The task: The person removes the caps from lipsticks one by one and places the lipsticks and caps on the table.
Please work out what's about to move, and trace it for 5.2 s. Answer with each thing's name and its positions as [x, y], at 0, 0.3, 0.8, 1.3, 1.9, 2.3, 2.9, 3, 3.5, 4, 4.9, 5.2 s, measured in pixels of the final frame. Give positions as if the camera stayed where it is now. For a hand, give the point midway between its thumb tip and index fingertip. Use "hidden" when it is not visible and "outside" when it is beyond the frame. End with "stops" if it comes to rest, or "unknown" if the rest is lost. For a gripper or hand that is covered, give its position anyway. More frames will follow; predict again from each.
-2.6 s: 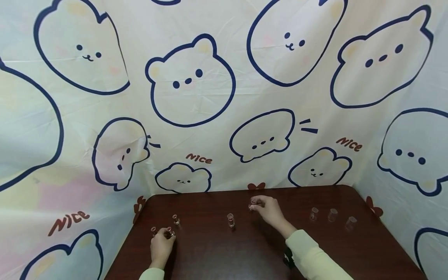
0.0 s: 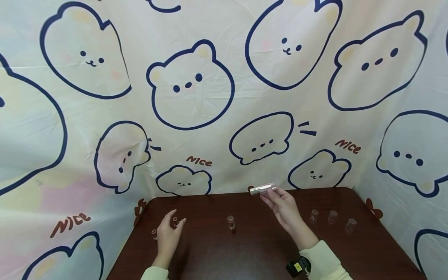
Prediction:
metallic lipstick tube: [259, 190] [257, 188] [258, 186] [256, 186] [252, 188] [250, 190] [249, 191] [249, 191] [249, 192] [238, 191] [225, 194] [220, 194]
clear lipstick cap: [268, 187] [267, 187] [269, 186] [267, 186] [262, 188] [260, 189] [259, 189] [259, 189] [260, 189] [277, 184] [286, 187] [288, 189]
left hand: [176, 214] [187, 207] [210, 195] [228, 190] [242, 189] [245, 190] [246, 192] [246, 192] [245, 193] [233, 193] [221, 193] [215, 193]
right hand: [262, 187] [263, 184] [263, 184] [261, 184] [258, 186] [255, 188] [254, 188] [254, 188] [254, 189] [273, 181] [280, 186] [283, 188]

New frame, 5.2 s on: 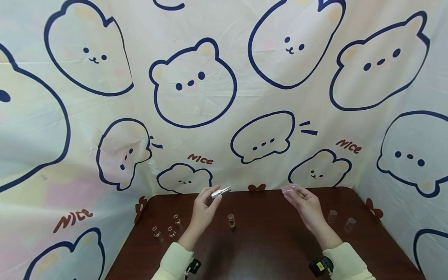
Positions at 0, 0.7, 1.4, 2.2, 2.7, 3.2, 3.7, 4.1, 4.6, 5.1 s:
metallic lipstick tube: [221, 192] [210, 199] [206, 207] [203, 213] [202, 218] [201, 225] [199, 228] [198, 229] stops
clear lipstick cap: [289, 188] [291, 196] [291, 203] [291, 209] [290, 212] [291, 214] [293, 216] stops
left hand: [216, 191] [206, 200] [201, 209] [200, 216] [199, 221] [198, 228] [196, 230] [196, 231] stops
right hand: [284, 187] [287, 194] [288, 201] [285, 209] [284, 214] [286, 217] [287, 219] [289, 219] stops

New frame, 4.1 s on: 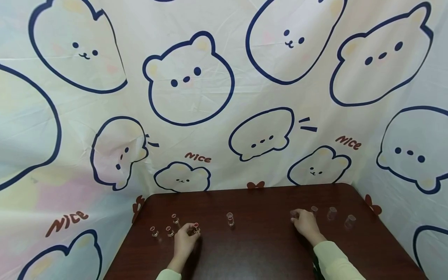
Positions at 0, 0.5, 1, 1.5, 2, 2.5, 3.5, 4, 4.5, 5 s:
right hand: [288, 216] [290, 217] [291, 217] [291, 216] [286, 208] [263, 204] [227, 218] [223, 220] [224, 220] [228, 216]

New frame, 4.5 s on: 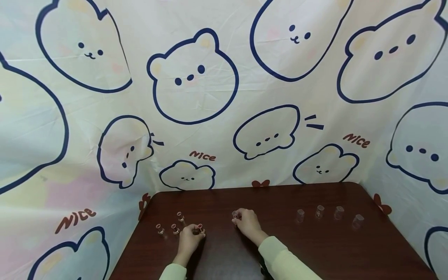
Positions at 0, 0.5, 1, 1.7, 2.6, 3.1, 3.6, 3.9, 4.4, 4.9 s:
metallic lipstick tube: [235, 220] [240, 218] [246, 214] [252, 204] [256, 196] [259, 191] stops
clear lipstick cap: [235, 215] [241, 212] [248, 208] [260, 198] [265, 193] [268, 190] stops
left hand: [199, 232] [199, 231] [199, 231] [199, 231] [196, 224] [201, 215] [219, 206] [227, 201] [236, 195] [241, 192]
right hand: [229, 218] [233, 215] [240, 211] [252, 199] [259, 192] [263, 188] stops

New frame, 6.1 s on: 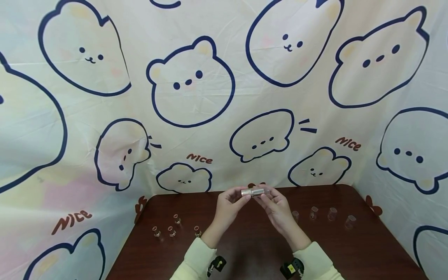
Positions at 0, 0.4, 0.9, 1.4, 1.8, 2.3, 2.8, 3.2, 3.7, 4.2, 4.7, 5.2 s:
metallic lipstick tube: [250, 192] [249, 193] [250, 194] [243, 192] [238, 193] [235, 196] [233, 197] [234, 200] [236, 206] [239, 212] [240, 215] [240, 217]
clear lipstick cap: [260, 191] [259, 191] [260, 192] [272, 187] [276, 188] [277, 189] [278, 195] [277, 199] [274, 204] [276, 209] [276, 216] [275, 220]
left hand: [245, 193] [244, 193] [245, 195] [236, 194] [230, 194] [228, 197] [228, 196] [230, 201] [231, 208] [235, 216] [237, 218] [237, 223]
right hand: [255, 190] [254, 190] [255, 191] [265, 187] [269, 188] [271, 190] [273, 193] [273, 197] [272, 201] [273, 207] [272, 213] [269, 220]

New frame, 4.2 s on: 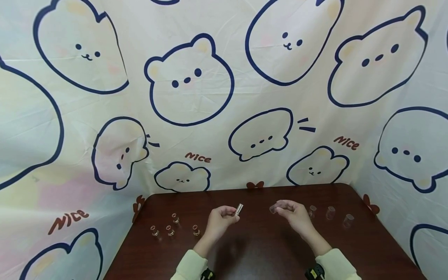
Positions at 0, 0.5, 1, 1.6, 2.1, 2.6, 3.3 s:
metallic lipstick tube: [238, 211] [239, 214] [239, 216] [238, 219] [238, 223] stops
clear lipstick cap: [274, 208] [275, 215] [274, 219] [274, 221] [273, 223] stops
left hand: [234, 215] [236, 217] [236, 222] [235, 223] [235, 226] stops
right hand: [272, 206] [271, 212] [267, 219] [268, 222] [267, 224] stops

